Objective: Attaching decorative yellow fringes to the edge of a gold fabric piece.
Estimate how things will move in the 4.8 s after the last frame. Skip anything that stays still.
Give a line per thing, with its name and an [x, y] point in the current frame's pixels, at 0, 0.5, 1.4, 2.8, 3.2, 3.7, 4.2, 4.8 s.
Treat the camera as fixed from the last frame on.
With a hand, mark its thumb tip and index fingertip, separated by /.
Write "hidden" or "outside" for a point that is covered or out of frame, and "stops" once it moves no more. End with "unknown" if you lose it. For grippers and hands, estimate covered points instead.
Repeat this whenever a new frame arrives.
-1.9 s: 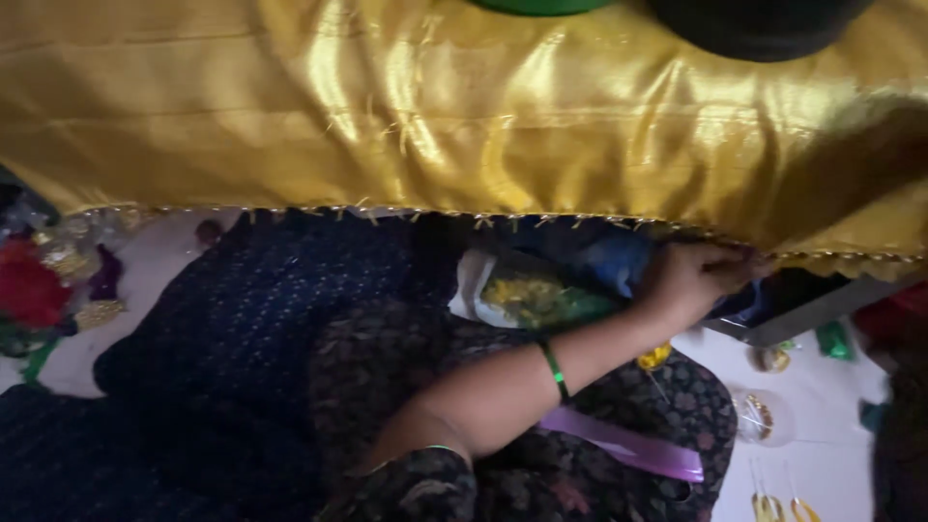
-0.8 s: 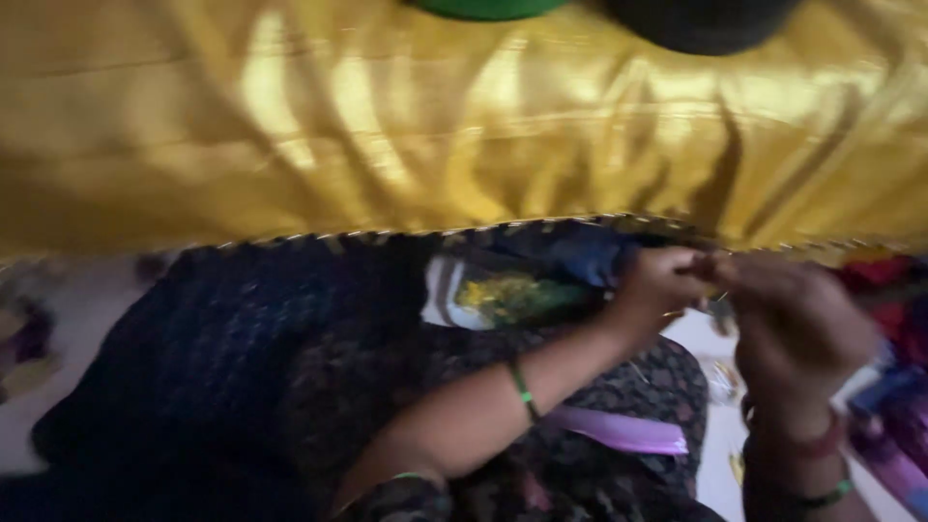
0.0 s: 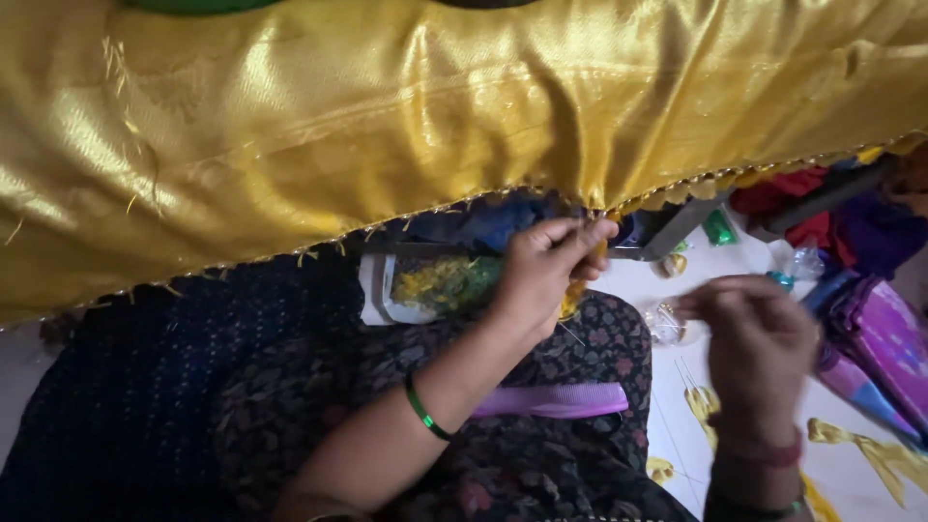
yellow thread bundle with needle: [576, 290] [586, 289] [588, 289] [552, 303] [527, 319] [531, 307] [534, 300] [533, 294]
gold satin fabric: [377, 116] [390, 112] [394, 113] [427, 112] [416, 111] [420, 109] [413, 108] [423, 106]
left hand: [600, 229]/[610, 235] [606, 232]/[619, 238] [606, 231]/[621, 241] [573, 239]/[576, 230] [541, 226]/[541, 215] [560, 235]/[559, 233] [543, 236]/[539, 226] [557, 237]/[558, 232]
right hand: [725, 296]/[716, 295] [808, 266]/[800, 269] [633, 318]/[652, 294] [592, 220]/[568, 206] [541, 204]/[519, 193] [576, 233]/[565, 213] [598, 255]/[572, 243] [580, 240]/[567, 217]

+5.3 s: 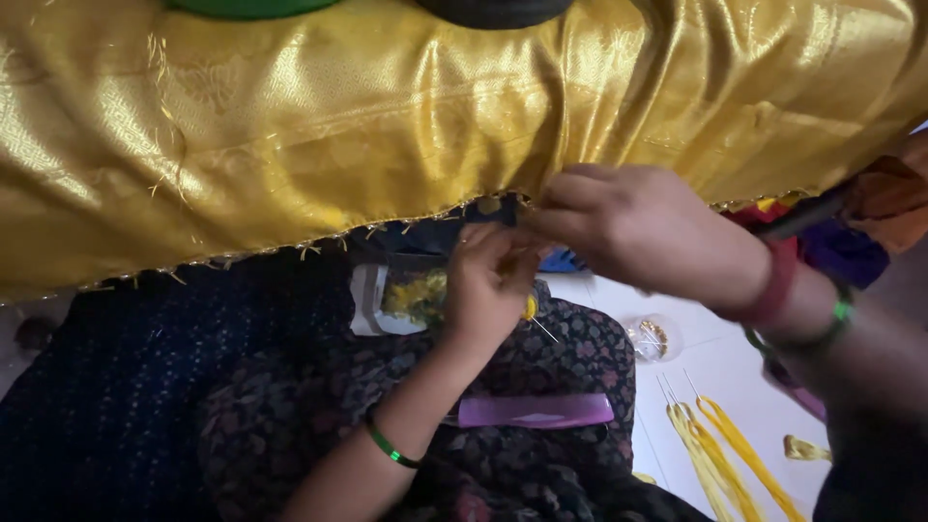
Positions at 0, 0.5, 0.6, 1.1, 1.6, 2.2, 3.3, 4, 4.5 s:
yellow thread bundle with needle: [529, 304] [517, 321] [523, 311] [541, 285] [554, 265] [558, 277] [563, 267] [546, 288] [545, 283]
left hand: [541, 251]/[536, 241] [550, 250]/[549, 243] [550, 253]/[550, 244] [551, 240]/[535, 235] [550, 249]/[542, 244] [564, 266]/[570, 254] [556, 282]/[558, 274] [540, 257]/[560, 226] [530, 253]/[539, 241]
right hand: [567, 241]/[538, 222] [582, 226]/[570, 202] [582, 242]/[581, 229] [575, 242]/[567, 246] [572, 246]/[566, 246] [595, 268]/[587, 255] [594, 245]/[593, 238] [584, 260]/[583, 255] [593, 244]/[596, 236]

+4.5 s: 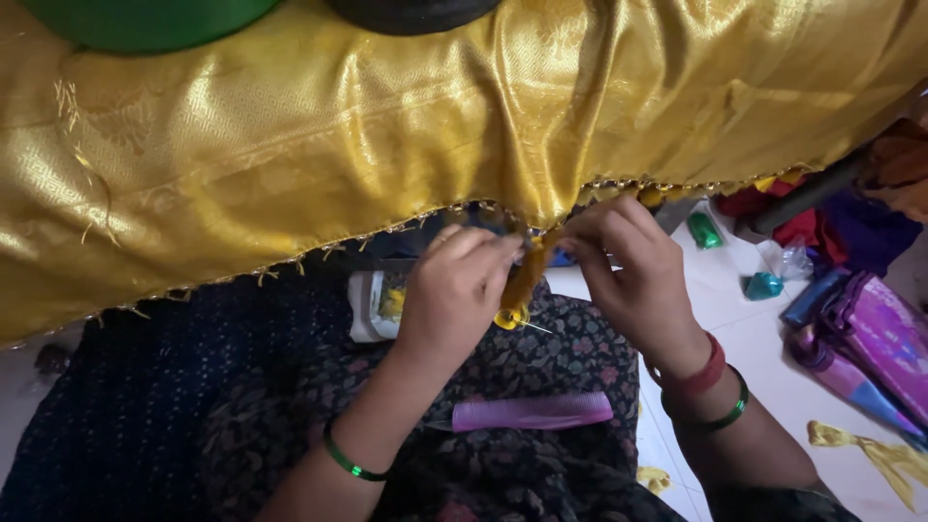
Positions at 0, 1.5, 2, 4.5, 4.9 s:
yellow thread bundle with needle: [522, 286] [524, 295] [512, 279] [547, 231] [548, 211]
gold satin fabric: [370, 133] [377, 128] [362, 136] [372, 101] [372, 101]
left hand: [504, 256]/[513, 243] [533, 257]/[531, 256] [533, 268]/[523, 259] [555, 243]/[546, 240] [559, 214]/[552, 211]
right hand: [569, 242]/[571, 234] [552, 253]/[555, 221] [552, 262]/[546, 244] outside [643, 363]/[633, 335]

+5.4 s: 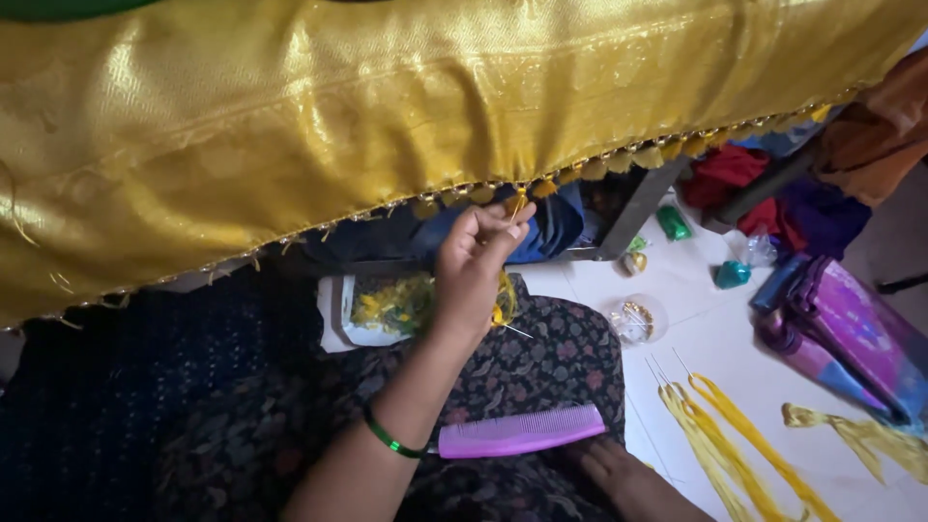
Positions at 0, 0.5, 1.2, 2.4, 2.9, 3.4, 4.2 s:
yellow thread bundle with needle: [503, 290] [513, 237] [517, 241] [505, 298] [499, 277] [496, 281] [502, 292]
black-handled scissors: hidden [544, 441] [557, 449] [634, 304] [696, 289] [679, 249] [627, 233]
left hand: [516, 227]/[508, 229] [517, 233]/[509, 227] [523, 239]/[516, 231] [501, 230]/[494, 235] [507, 207]/[499, 183] [512, 211]/[524, 210] [514, 223]/[518, 225]
right hand: [611, 482]/[579, 451] [612, 466]/[568, 400] [608, 426]/[619, 400] [684, 371]/[679, 362] [718, 349]/[735, 330] [705, 314]/[718, 258] [694, 269]/[657, 232]

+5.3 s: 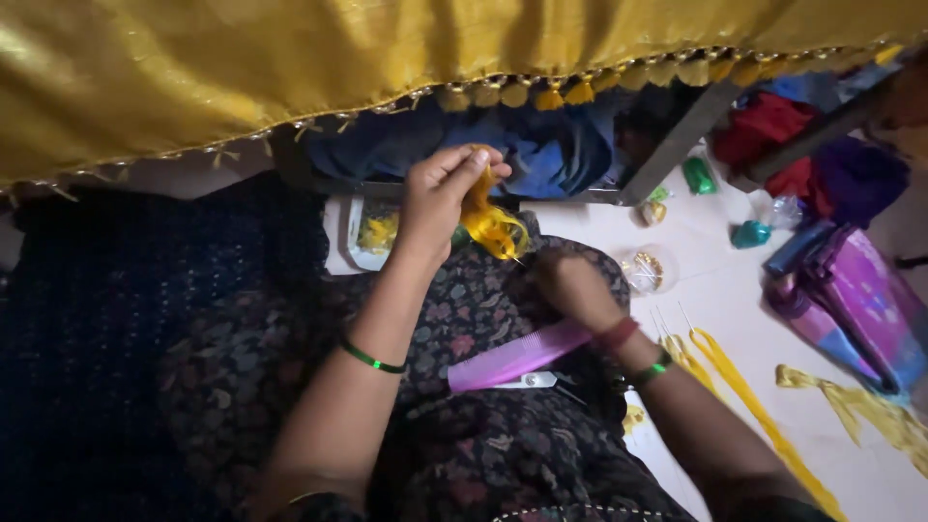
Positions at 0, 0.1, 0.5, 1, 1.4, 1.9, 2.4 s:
yellow thread bundle with needle: [489, 218] [487, 220] [483, 196] [473, 217] [541, 231] [694, 217] [573, 246]
left hand: [481, 156]/[496, 157] [464, 155]/[479, 157] [337, 201]/[346, 197] [486, 248]/[463, 156] [489, 283]/[464, 282] [453, 193]/[444, 147] [418, 124]/[499, 125]
right hand: [536, 275]/[535, 268] [533, 274]/[534, 269] [634, 186]/[636, 186] [493, 204]/[497, 196] [718, 118]/[682, 132] [792, 139]/[721, 166] [616, 216]/[606, 200]

